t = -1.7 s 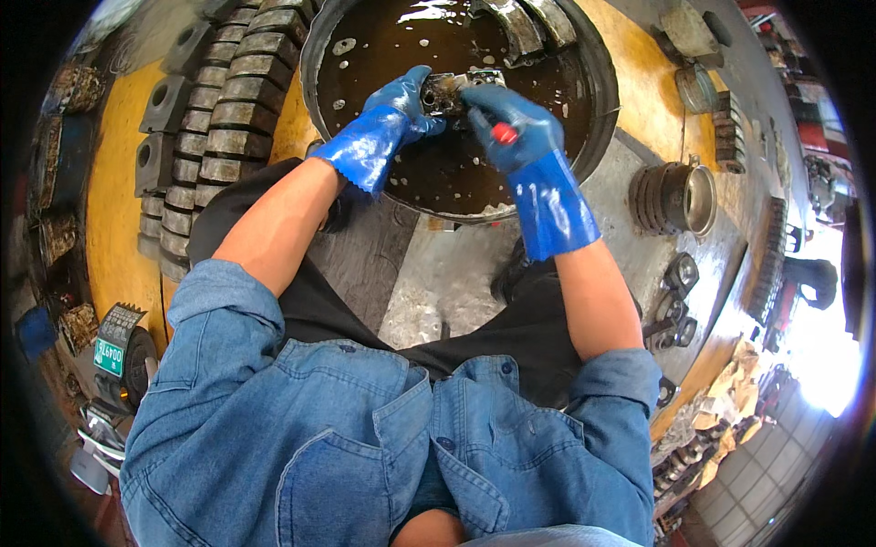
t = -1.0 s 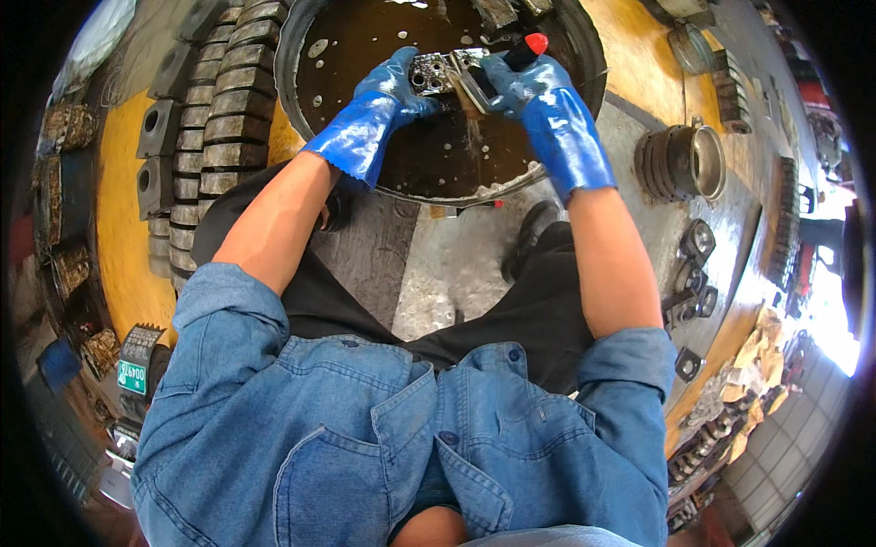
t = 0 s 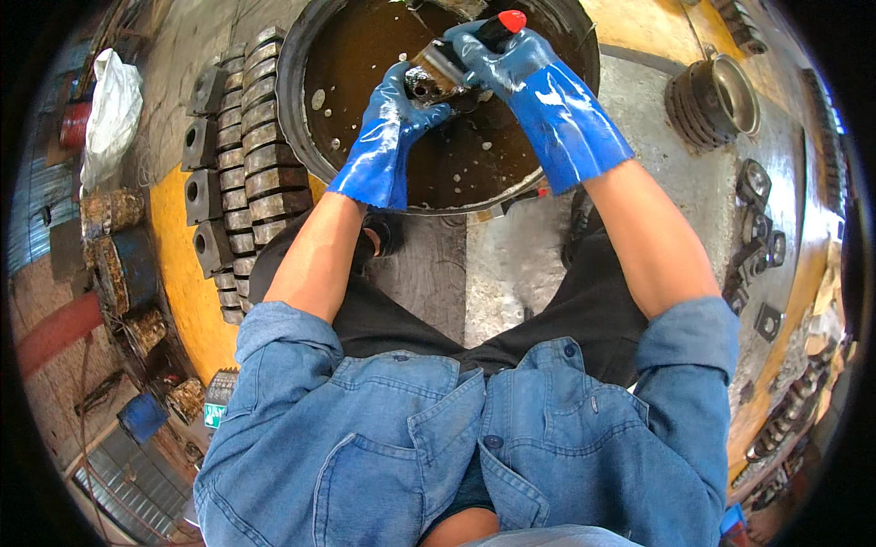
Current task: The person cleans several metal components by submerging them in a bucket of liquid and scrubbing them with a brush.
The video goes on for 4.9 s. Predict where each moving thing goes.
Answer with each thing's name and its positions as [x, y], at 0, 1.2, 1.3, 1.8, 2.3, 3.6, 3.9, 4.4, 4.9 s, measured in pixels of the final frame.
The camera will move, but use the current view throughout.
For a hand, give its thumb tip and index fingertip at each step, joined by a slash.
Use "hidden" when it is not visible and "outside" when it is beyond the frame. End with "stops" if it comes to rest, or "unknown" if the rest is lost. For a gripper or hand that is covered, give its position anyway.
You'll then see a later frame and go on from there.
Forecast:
paintbrush with black, red-tipped handle: [468, 48] [516, 62] [511, 64] [526, 37] [515, 34] [553, 8] [550, 13] [517, 12] hidden
rounded metal bearing block: [435, 83] [432, 89] [433, 89] [462, 79] [480, 68] [517, 62] [504, 68] [467, 82] [457, 89]
left hand: [446, 109]/[411, 69] [418, 127]/[390, 76] [414, 126]/[388, 74] [453, 110]/[431, 66] [476, 96]/[448, 45] [509, 88]/[494, 49] [485, 103]/[481, 58] [474, 108]/[457, 80] [490, 68]/[466, 58]
right hand: [451, 46]/[461, 44] [504, 53]/[516, 63] [495, 58]/[506, 71] [520, 22]/[524, 36] [492, 35]/[495, 28] [542, 5]/[541, 6] [545, 7]/[543, 7] [529, 9]/[537, 14] [539, 1]/outside

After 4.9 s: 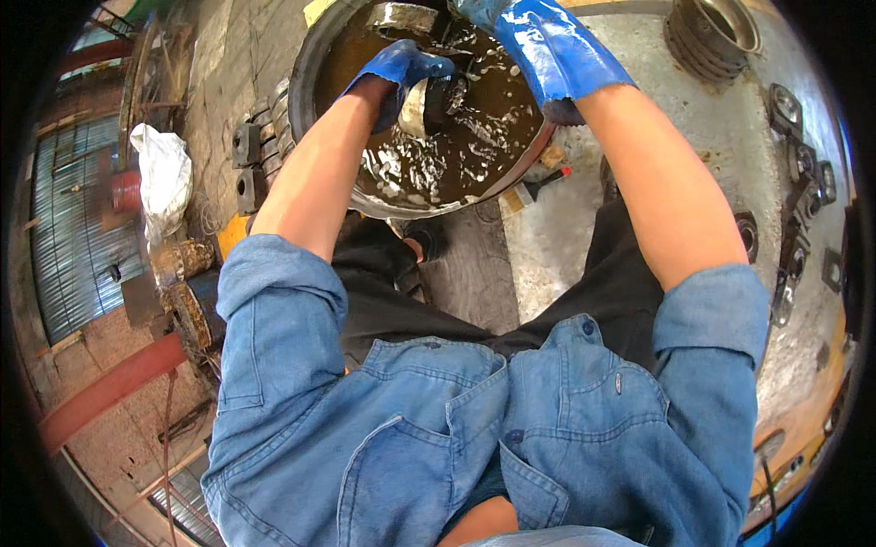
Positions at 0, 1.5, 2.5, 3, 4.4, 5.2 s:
paintbrush with black, red-tipped handle: hidden [424, 40] [374, 133] [391, 133] [496, 66] [518, 66]
rounded metal bearing block: [431, 98] [421, 122] [410, 129] [414, 125] [400, 119] [421, 110]
left hand: [452, 70]/[435, 67] [376, 98]/[408, 91] [353, 97]/[387, 88] [396, 96]/[423, 96] [418, 102]/[434, 117] [449, 119]/[449, 108]
right hand: outside [420, 43]/[420, 40] [419, 127]/[402, 112] [434, 130]/[419, 122] [505, 55]/[505, 58] [520, 66]/[525, 77]

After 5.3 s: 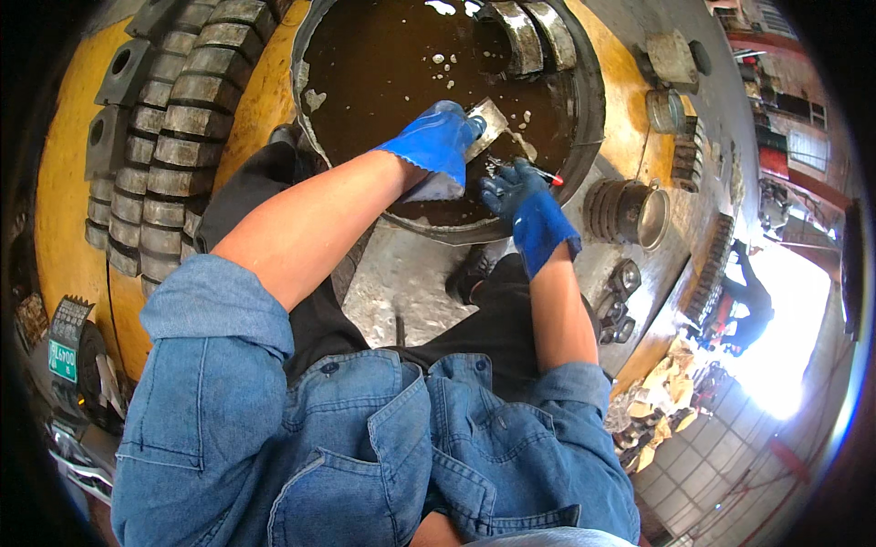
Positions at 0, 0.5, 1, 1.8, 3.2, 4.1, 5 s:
paintbrush with black, red-tipped handle: [537, 170] [555, 157] stops
rounded metal bearing block: [480, 133] [485, 133] [490, 135] [469, 126] [482, 161] [490, 126] [493, 129]
left hand: [469, 151]/[470, 134] [483, 155]/[473, 137] [511, 159]/[483, 156] [538, 193]/[511, 158] [450, 116]/[474, 140] [410, 64]/[437, 82] [417, 63]/[439, 79]
right hand: [517, 158]/[499, 165] [499, 137]/[473, 133] [528, 152]/[503, 141] [561, 161]/[535, 151] [510, 123]/[498, 146] unknown

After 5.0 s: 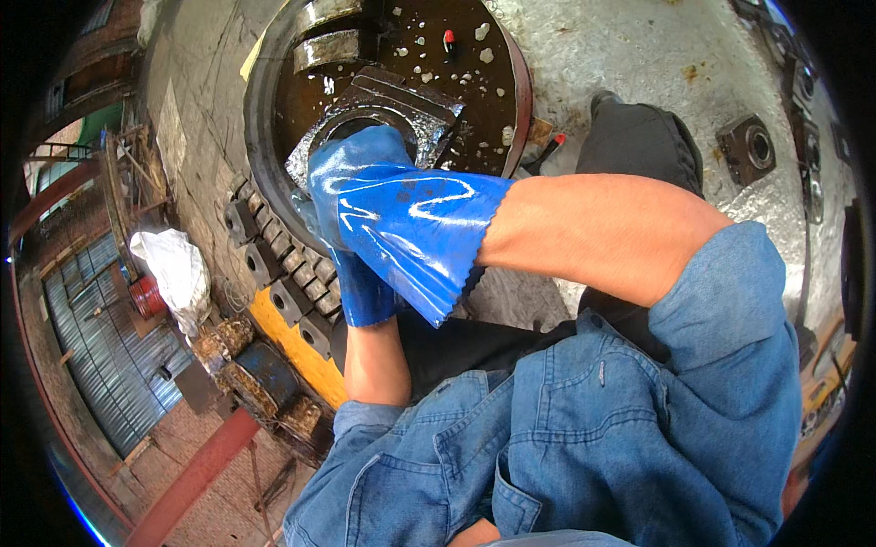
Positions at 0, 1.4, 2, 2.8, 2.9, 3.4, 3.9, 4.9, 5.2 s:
rounded metal bearing block: [372, 137] hidden hidden hidden hidden [349, 151] hidden [783, 59] [783, 59]

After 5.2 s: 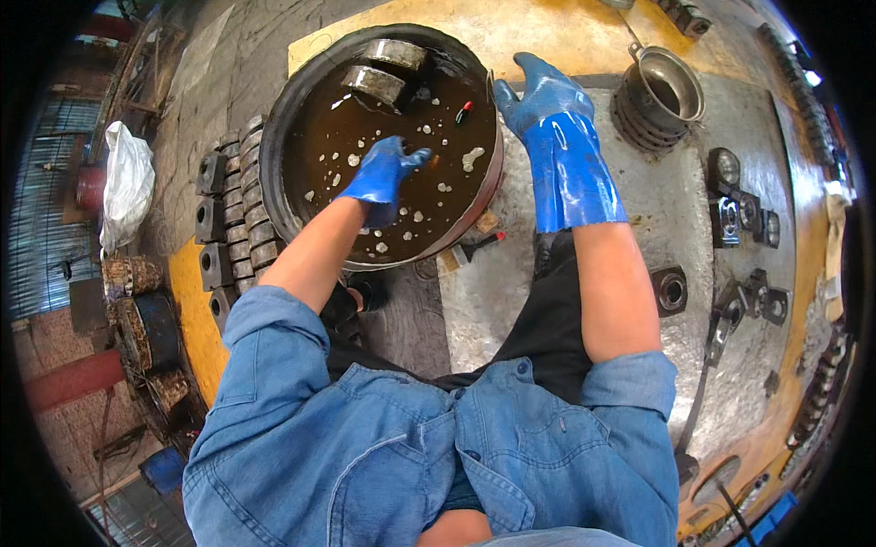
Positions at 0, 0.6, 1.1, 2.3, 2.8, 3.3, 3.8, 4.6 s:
paintbrush with black, red-tipped handle: [463, 114] [466, 117] [431, 101] [446, 97] [417, 85] [441, 117] [455, 125] [422, 143]
rounded metal bearing block: [374, 88] [374, 88] [374, 88] [375, 85] [371, 108] [381, 162] [380, 182] [370, 173]
left hand: [431, 151]/[412, 145] [458, 153]/[460, 146] [420, 132]/[427, 128] [395, 81]/[402, 84] [379, 127]/[389, 117] [375, 193]/[386, 182] [393, 222]/[381, 197] [380, 213]/[365, 183]
right hand: [499, 84]/[523, 59] [498, 97]/[522, 82] [418, 118]/[442, 120] [434, 97]/[449, 100] [411, 107]/[423, 104] [423, 141]/[435, 131] [438, 125]/[456, 130] [407, 122]/[425, 136]

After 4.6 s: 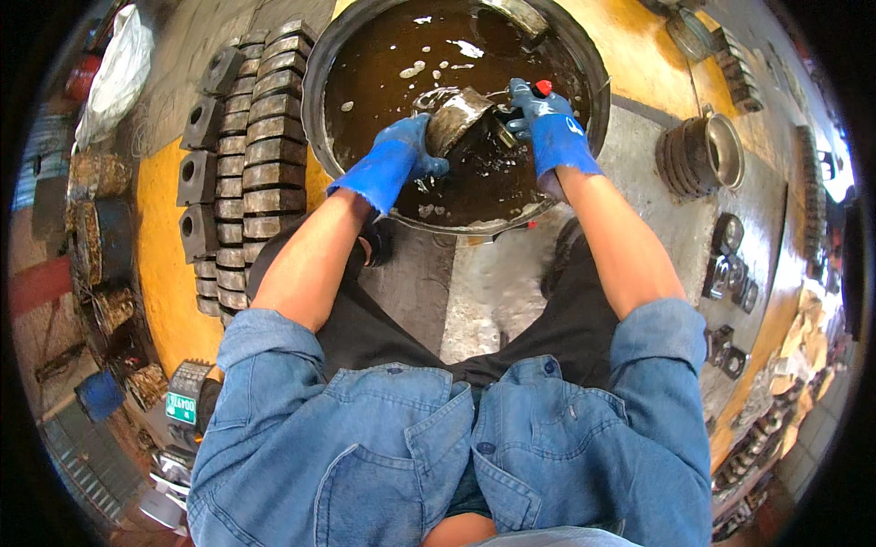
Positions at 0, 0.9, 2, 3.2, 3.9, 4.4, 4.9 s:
paintbrush with black, red-tipped handle: [520, 112] [416, 176] [465, 162] [530, 115] [498, 101] [482, 124] [466, 144]
rounded metal bearing block: [458, 122] [453, 125] [453, 125] [464, 116] [435, 108] stops
left hand: [442, 167]/[430, 128] [381, 131]/[393, 92] [390, 113]/[395, 86] [468, 149]/[440, 105] [415, 95]/[413, 90] [400, 90]/[407, 105] [408, 88]/[424, 101]
right hand: [516, 85]/[519, 105] [403, 198]/[407, 182] [448, 161]/[448, 150] [521, 109]/[512, 117] [497, 84]/[492, 86] [473, 111]/[474, 116] [456, 136]/[452, 135]

